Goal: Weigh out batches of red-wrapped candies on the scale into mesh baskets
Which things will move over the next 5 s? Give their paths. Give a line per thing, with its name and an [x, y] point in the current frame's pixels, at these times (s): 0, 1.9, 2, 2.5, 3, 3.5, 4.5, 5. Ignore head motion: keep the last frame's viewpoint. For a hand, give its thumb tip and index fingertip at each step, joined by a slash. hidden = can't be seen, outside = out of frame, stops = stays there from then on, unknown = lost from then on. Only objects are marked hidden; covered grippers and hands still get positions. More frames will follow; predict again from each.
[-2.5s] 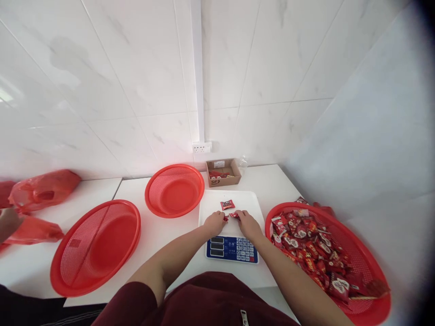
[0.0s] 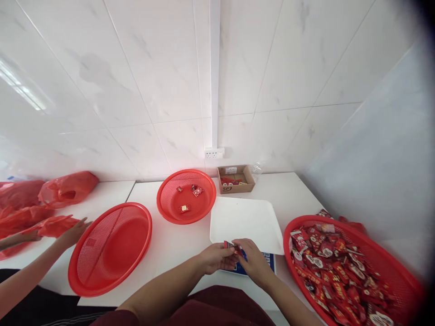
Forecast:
red candy with dark label: [232, 246] [188, 209] [189, 208] [203, 202] stops
left hand: [237, 246]/[237, 253] [191, 209]/[193, 207] [191, 209]/[193, 207] [199, 214]/[201, 212] [209, 224]/[211, 222] [210, 225]/[212, 224] stops
right hand: [239, 254]/[231, 244] [310, 285]/[309, 274] [310, 286]/[311, 275] [311, 287]/[313, 279] unknown

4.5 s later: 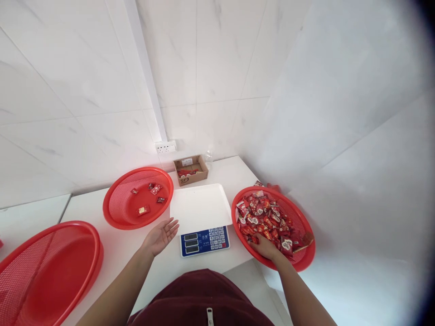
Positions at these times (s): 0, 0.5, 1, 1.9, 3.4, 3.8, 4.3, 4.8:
red and cream wrapped candy: hidden hidden hidden [211, 235] [193, 203] stops
orange-red wrapped candy: hidden hidden hidden [216, 231] [204, 213] [202, 209] stops
dark red candy with white lettering: hidden hidden hidden [208, 232] [192, 230] [188, 215] stops
left hand: [170, 221]/[173, 218] [170, 222]/[172, 219] [171, 223]/[173, 220] [210, 222]/[212, 225] [195, 229]/[194, 231] [192, 226]/[188, 222] [190, 240]/[190, 237] [190, 239]/[191, 237]
right hand: [249, 241]/[250, 237] [250, 244]/[251, 240] [253, 240]/[253, 233] [213, 218]/[213, 216] [207, 213]/[213, 204] [244, 231]/[245, 226] [250, 246]/[248, 241] [246, 240]/[243, 232]

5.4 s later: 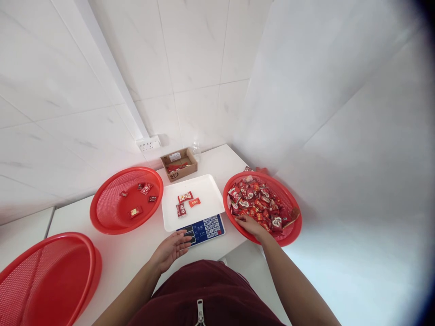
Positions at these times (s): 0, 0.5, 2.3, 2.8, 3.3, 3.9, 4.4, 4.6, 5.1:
red candy with round white logo: hidden hidden hidden hidden hidden [244, 213] [213, 221] [196, 236] [195, 237]
left hand: [184, 234]/[185, 231] [184, 233]/[185, 231] [183, 234]/[184, 233] [183, 234]/[184, 233] [182, 234]/[183, 233] [182, 234]/[184, 233] [191, 231]/[194, 233] [195, 232]/[198, 235] [194, 238]/[191, 239]

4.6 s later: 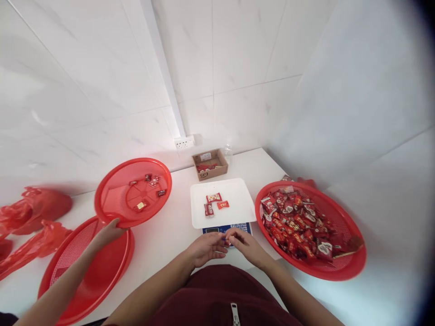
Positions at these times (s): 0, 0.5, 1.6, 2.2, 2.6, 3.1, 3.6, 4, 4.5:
red candy with round white logo: [228, 239] [226, 240] [224, 243] [218, 215] stops
left hand: [225, 234]/[227, 238] [224, 240]/[220, 241] [224, 234]/[220, 248] [220, 239]/[216, 244] [217, 242]/[214, 244] [222, 243]/[218, 245] stops
right hand: [229, 236]/[228, 241] [228, 239]/[224, 234] [224, 239]/[230, 249] [227, 223]/[226, 219] [276, 222]/[274, 217] [291, 229]/[296, 221] [291, 234]/[292, 225] [296, 242]/[298, 233] [288, 242]/[292, 230]

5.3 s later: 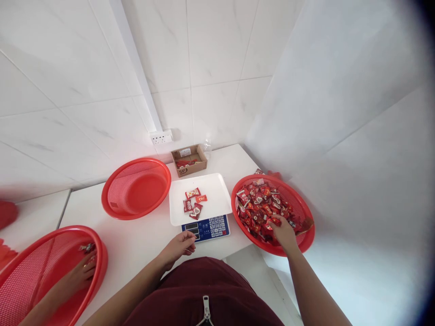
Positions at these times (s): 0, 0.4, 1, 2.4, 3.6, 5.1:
small bright red candy: [275, 221] [278, 219] [278, 217] [200, 233] [187, 262] [210, 208]
small bright red candy: hidden hidden hidden [201, 239] [185, 242] [198, 233]
left hand: [198, 238]/[195, 240] [197, 237]/[195, 240] [198, 237]/[195, 240] [202, 233]/[199, 237] [188, 244]/[185, 244] [200, 225]/[197, 225]
right hand: [269, 220]/[271, 217] [271, 218]/[273, 214] [274, 218]/[273, 214] [198, 237]/[196, 228] [182, 250]/[184, 260] [211, 209]/[205, 200]

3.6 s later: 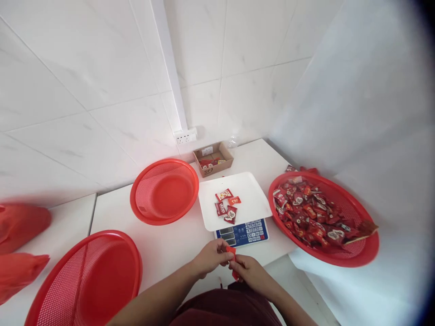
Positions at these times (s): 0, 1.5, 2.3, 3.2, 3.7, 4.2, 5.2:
dark red candy with white lettering: [220, 208] [220, 208] [220, 208] [221, 212] [244, 269] [250, 239] [227, 209]
small bright red candy: [235, 273] [248, 210] [241, 209] stops
small bright red candy: [230, 251] [247, 241] [251, 238] [272, 271] hidden hidden [249, 227]
left hand: [236, 255]/[230, 253] [248, 232]/[242, 231] [260, 250]/[246, 235] [217, 216]/[223, 210] [246, 279]/[251, 267] [253, 237]/[248, 238] [250, 217]/[252, 219]
right hand: [229, 260]/[232, 271] [252, 213]/[241, 202] [252, 243]/[252, 245] [274, 257]/[267, 257] [250, 267]/[250, 271] [272, 246]/[270, 249] [294, 199]/[288, 189]

